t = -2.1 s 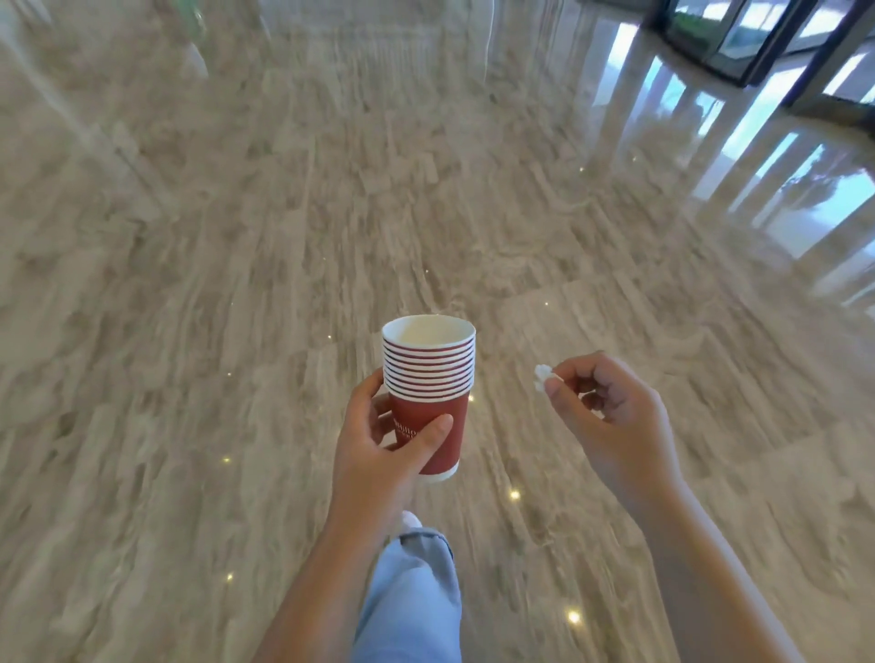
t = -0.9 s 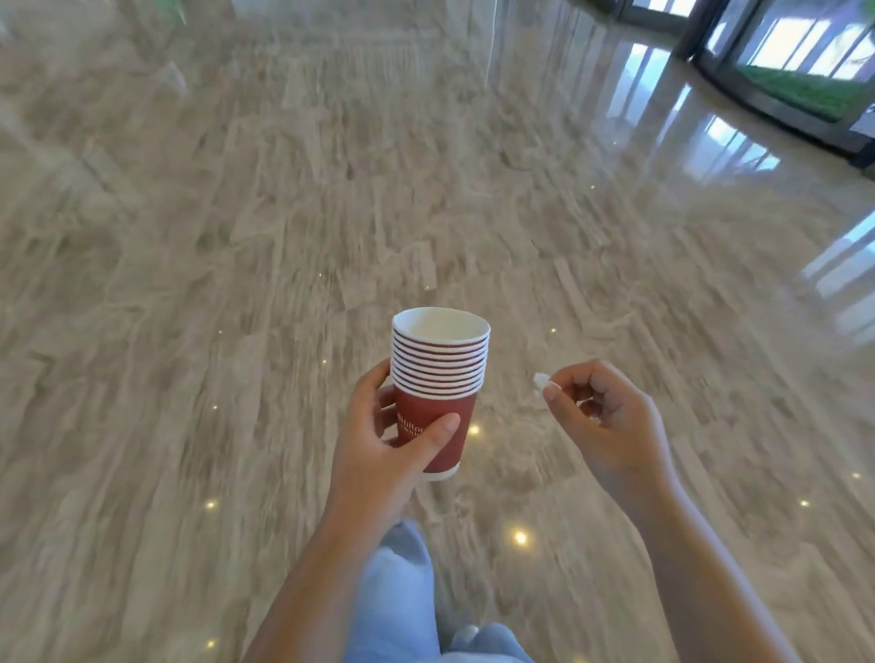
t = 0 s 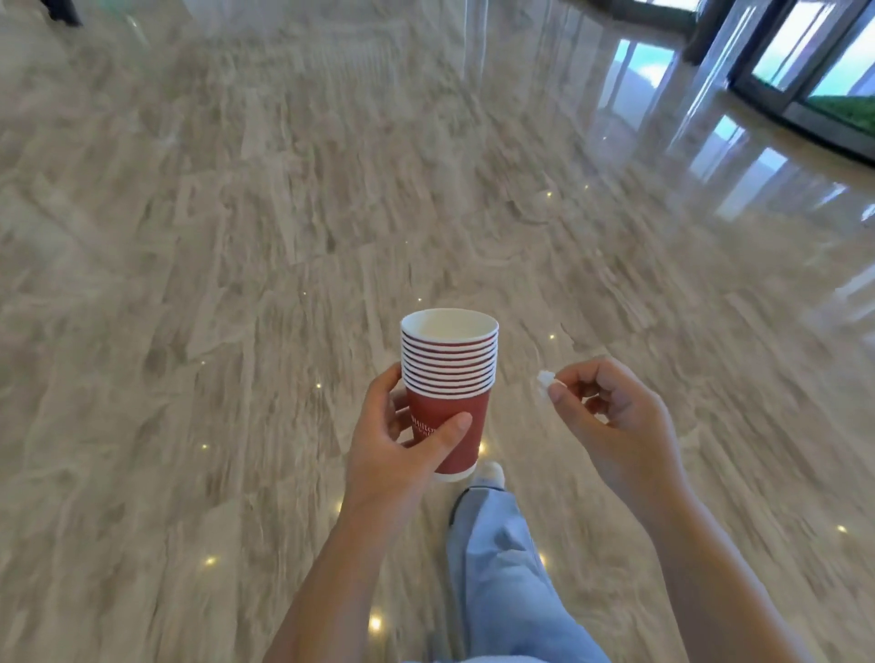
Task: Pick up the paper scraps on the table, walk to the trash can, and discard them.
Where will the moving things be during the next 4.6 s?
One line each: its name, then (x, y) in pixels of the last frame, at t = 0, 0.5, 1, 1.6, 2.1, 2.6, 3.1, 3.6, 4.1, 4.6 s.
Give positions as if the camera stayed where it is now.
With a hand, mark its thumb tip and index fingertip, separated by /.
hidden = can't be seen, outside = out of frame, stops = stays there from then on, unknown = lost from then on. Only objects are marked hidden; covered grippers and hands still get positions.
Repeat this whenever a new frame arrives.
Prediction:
stack of red paper cups: (448, 392) (461, 120) (401, 14) outside outside outside outside outside outside outside
white paper scrap: (545, 379) (522, 92) outside outside outside outside outside outside outside outside
left hand: (471, 425)/(423, 365) (471, 144)/(443, 102) (410, 27)/(389, 5) outside outside outside outside outside outside outside
right hand: (547, 388)/(555, 393) (522, 104)/(527, 95) (438, 7)/outside outside outside outside outside outside outside outside

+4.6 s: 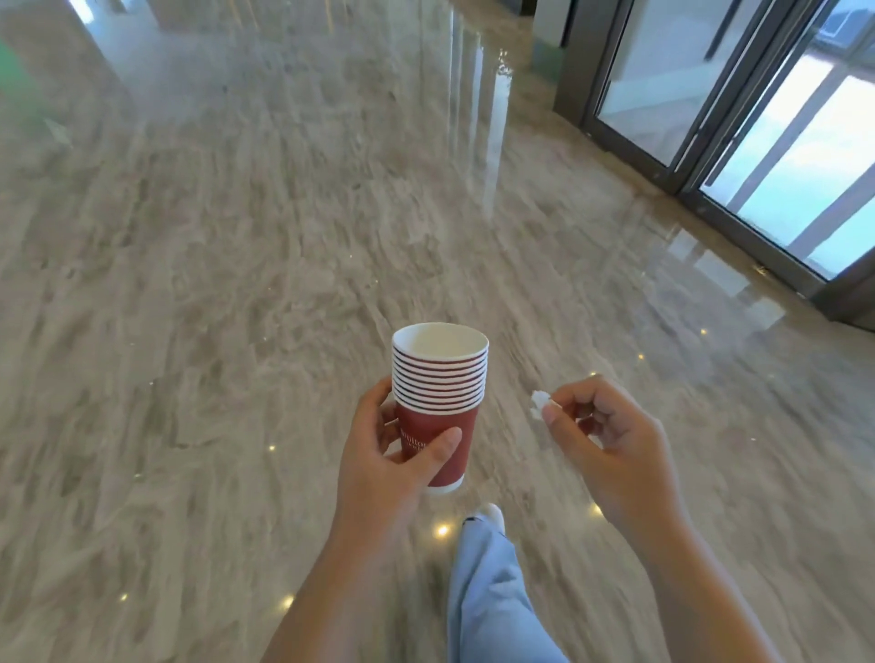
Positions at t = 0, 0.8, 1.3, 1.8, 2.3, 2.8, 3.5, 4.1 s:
stack of red paper cups: (439, 406) (443, 102) (429, 34) outside outside outside outside outside
white paper scrap: (540, 403) (504, 85) (464, 18) outside outside outside outside outside
left hand: (454, 439)/(412, 381) (452, 119)/(432, 89) (435, 46)/(419, 24) outside outside outside outside outside
right hand: (539, 410)/(547, 414) (503, 93)/(506, 85) (466, 28)/(466, 14) outside outside outside outside outside

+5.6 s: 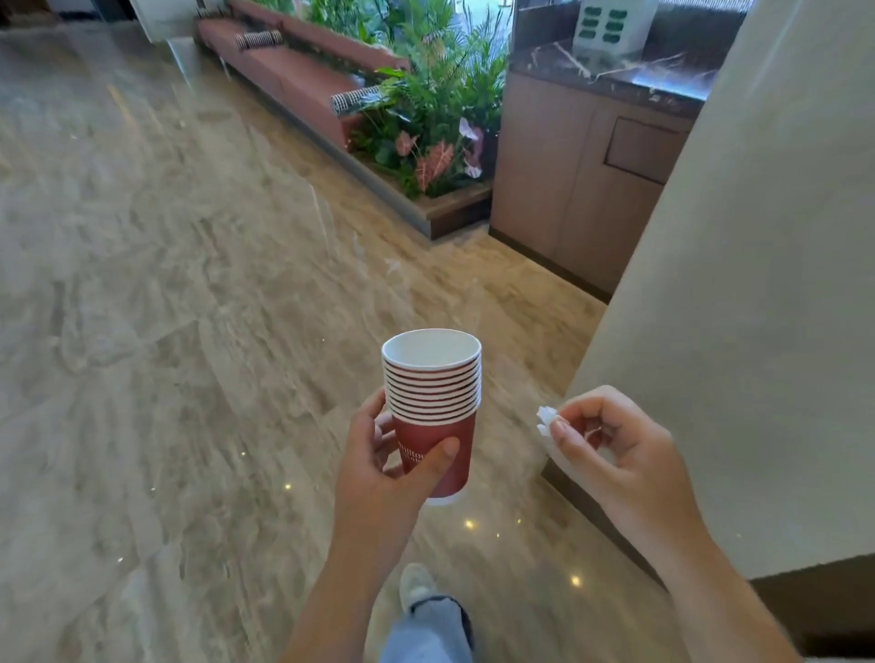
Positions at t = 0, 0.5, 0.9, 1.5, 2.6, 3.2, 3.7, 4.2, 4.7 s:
stack of red paper cups: (432, 414) (393, 208) (435, 151) (501, 92) (526, 52) (609, 34) (636, 23) (650, 27) (669, 28)
white paper scrap: (547, 418) (457, 207) (483, 152) (541, 98) (545, 55) (634, 25) (659, 21) (670, 23) (688, 23)
left hand: (460, 453)/(404, 387) (406, 226)/(380, 197) (442, 166)/(423, 141) (505, 100)/(494, 85) (526, 57)/(524, 46) (609, 37)/(608, 30) (635, 27)/(635, 18) (648, 37)/(648, 19) (667, 38)/(666, 20)
right hand: (545, 429)/(552, 438) (456, 213)/(457, 211) (482, 158)/(482, 153) (541, 103)/(540, 98) (545, 58)/(544, 55) (634, 26)/(633, 27) (659, 24)/(658, 20) (670, 26)/(669, 23) (688, 25)/(688, 23)

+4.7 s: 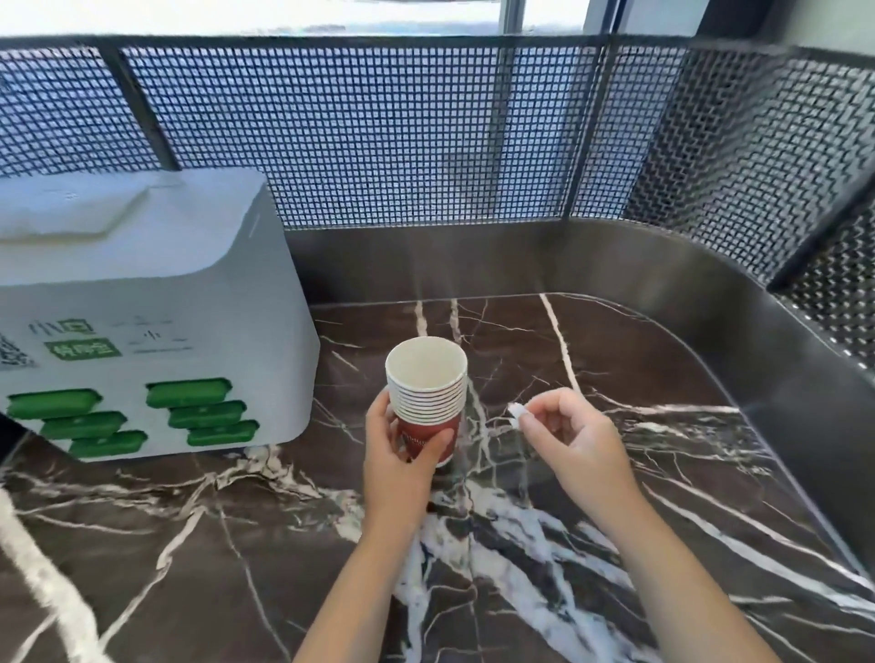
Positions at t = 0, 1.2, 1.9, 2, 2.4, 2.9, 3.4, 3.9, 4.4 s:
stack of red paper cups: (427, 399) (430, 281) stops
white paper scrap: (517, 413) (491, 305) (499, 308) (500, 311) (514, 350) (536, 478) (553, 616) outside outside
left hand: (447, 431)/(402, 385) (450, 302)/(410, 275) (456, 299)/(409, 275) (456, 305)/(407, 281) (469, 355)/(442, 327) (487, 491)/(471, 454) (454, 613)/(442, 568) outside outside
right hand: (517, 414)/(521, 421) (491, 305)/(494, 310) (500, 309)/(501, 311) (502, 311)/(502, 315) (514, 350)/(517, 355) (538, 475)/(543, 488) (557, 622)/(562, 640) outside outside

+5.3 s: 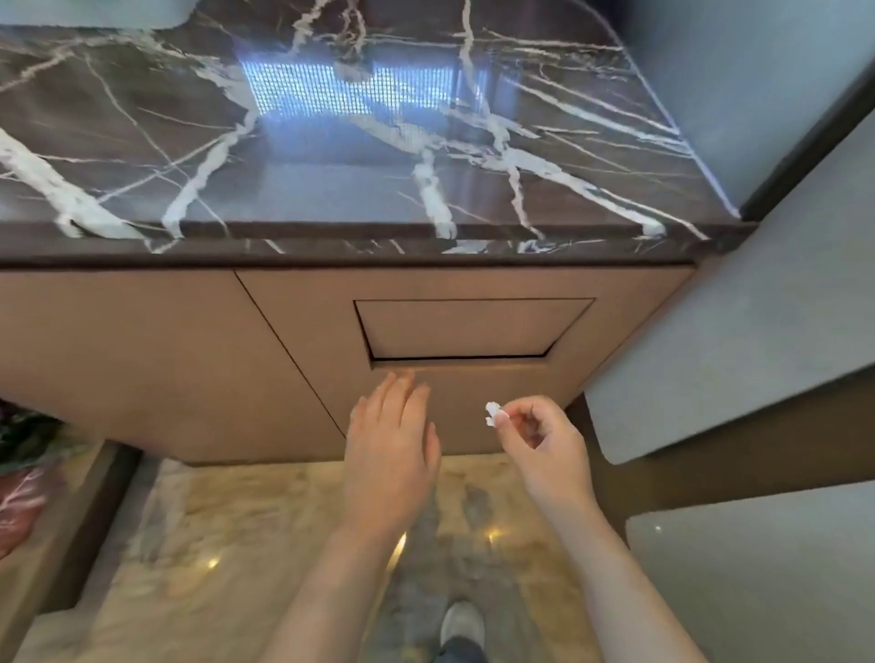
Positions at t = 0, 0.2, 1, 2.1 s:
white paper scrap: (494, 413) (494, 396) (477, 349) hidden
brown trash bin flap: (468, 328) (468, 328) (470, 310) (470, 329)
left hand: (421, 440)/(420, 399) (435, 410)/(431, 369) (436, 377)/(428, 324) (425, 409)/(420, 350)
right hand: (495, 415)/(496, 422) (495, 400)/(494, 402) (479, 350)/(480, 351) (479, 388)/(486, 369)

